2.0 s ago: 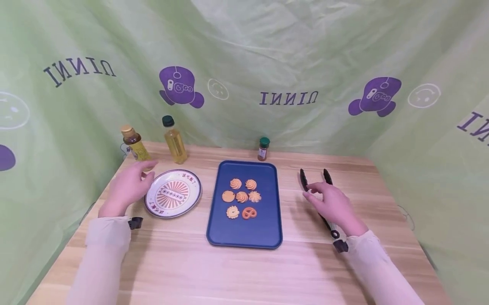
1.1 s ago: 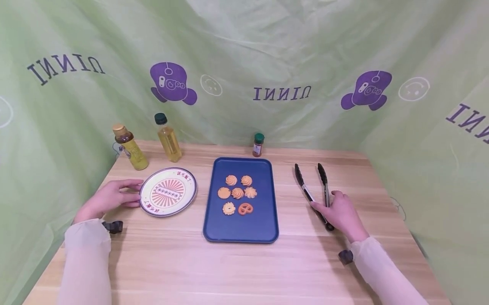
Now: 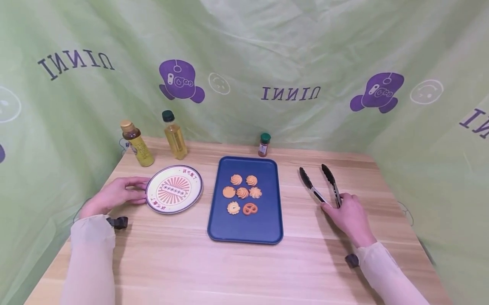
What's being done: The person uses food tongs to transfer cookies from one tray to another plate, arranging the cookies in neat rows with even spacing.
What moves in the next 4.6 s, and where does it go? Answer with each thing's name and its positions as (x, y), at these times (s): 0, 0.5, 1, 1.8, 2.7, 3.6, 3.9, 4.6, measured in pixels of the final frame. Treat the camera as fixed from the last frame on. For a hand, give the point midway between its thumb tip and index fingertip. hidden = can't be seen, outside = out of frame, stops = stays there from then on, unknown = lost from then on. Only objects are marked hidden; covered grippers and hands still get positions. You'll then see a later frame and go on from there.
black and steel food tongs: (325, 189) (322, 188) (306, 186) (281, 184) (262, 185) (256, 184) (257, 184) (248, 180)
swirled butter cookie: (236, 180) (236, 180) (236, 180) (236, 180) (236, 180) (237, 179) (236, 179) (228, 173)
right hand: (333, 202) (332, 199) (318, 196) (295, 194) (278, 192) (269, 190) (270, 190) (261, 187)

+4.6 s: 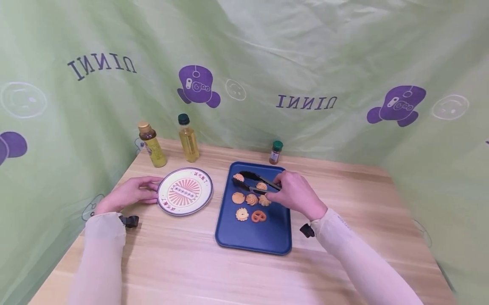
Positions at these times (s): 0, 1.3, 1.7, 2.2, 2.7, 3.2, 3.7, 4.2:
black and steel food tongs: (259, 186) (196, 184) (197, 185) (198, 186) (200, 187) (211, 186) (238, 187) (266, 191)
swirled butter cookie: (238, 178) (179, 178) stops
right hand: (272, 194) (209, 194) (209, 195) (210, 196) (214, 197) (226, 196) (253, 197) (280, 201)

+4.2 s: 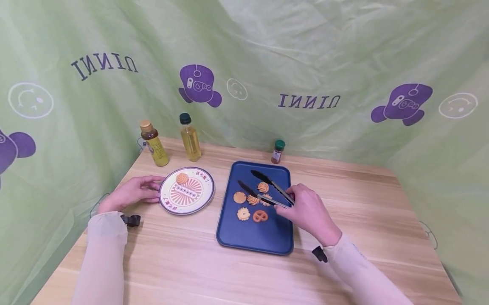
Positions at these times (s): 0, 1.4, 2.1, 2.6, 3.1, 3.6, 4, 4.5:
black and steel food tongs: (267, 191) (281, 197) (280, 195) (280, 194) (273, 188) (253, 181) (230, 182) (212, 184)
swirled butter cookie: (263, 187) (263, 187) (263, 185) (263, 184) (258, 178) (236, 171) (214, 174) (198, 176)
right hand: (282, 201) (295, 208) (295, 208) (294, 206) (287, 200) (264, 192) (241, 194) (224, 197)

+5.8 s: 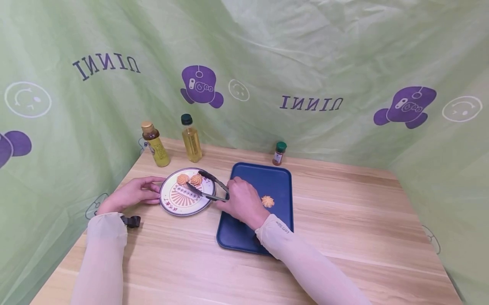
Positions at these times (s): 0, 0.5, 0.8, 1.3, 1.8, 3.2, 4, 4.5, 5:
black and steel food tongs: (211, 188) (218, 188) (233, 192) (255, 207) (258, 209) (261, 204) (255, 197) (251, 195) (224, 191)
flat round cookie: (240, 199) (240, 199) (240, 199) (240, 199) (240, 199) (240, 197) (237, 192) (233, 189) (205, 184)
right hand: (222, 201) (230, 198) (248, 203) (271, 216) (274, 218) (275, 211) (267, 205) (264, 203) (234, 199)

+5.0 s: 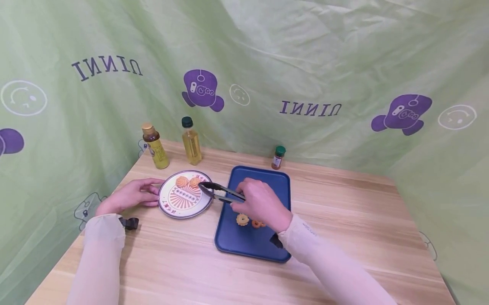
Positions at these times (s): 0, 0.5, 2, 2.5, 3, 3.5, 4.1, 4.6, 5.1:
black and steel food tongs: (223, 193) (194, 195) (189, 194) (194, 194) (202, 199) (218, 205) (248, 214) (272, 217) (275, 219)
flat round cookie: (205, 186) (177, 189) (174, 193) stops
right hand: (234, 201) (207, 205) (202, 204) (208, 204) (216, 209) (234, 217) (264, 228) (287, 228) (290, 230)

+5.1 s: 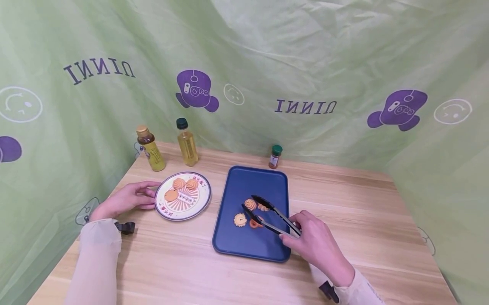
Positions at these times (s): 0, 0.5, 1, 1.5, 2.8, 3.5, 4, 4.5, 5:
black and steel food tongs: (272, 219) (272, 218) (271, 215) (254, 208) (202, 202) (201, 201) (203, 203) (214, 204) (236, 210)
swirled butter cookie: (250, 204) (251, 203) (250, 202) (233, 195) (183, 194) stops
right hand: (287, 229) (288, 229) (287, 226) (269, 219) (214, 212) (214, 213) (216, 213) (228, 215) (251, 224)

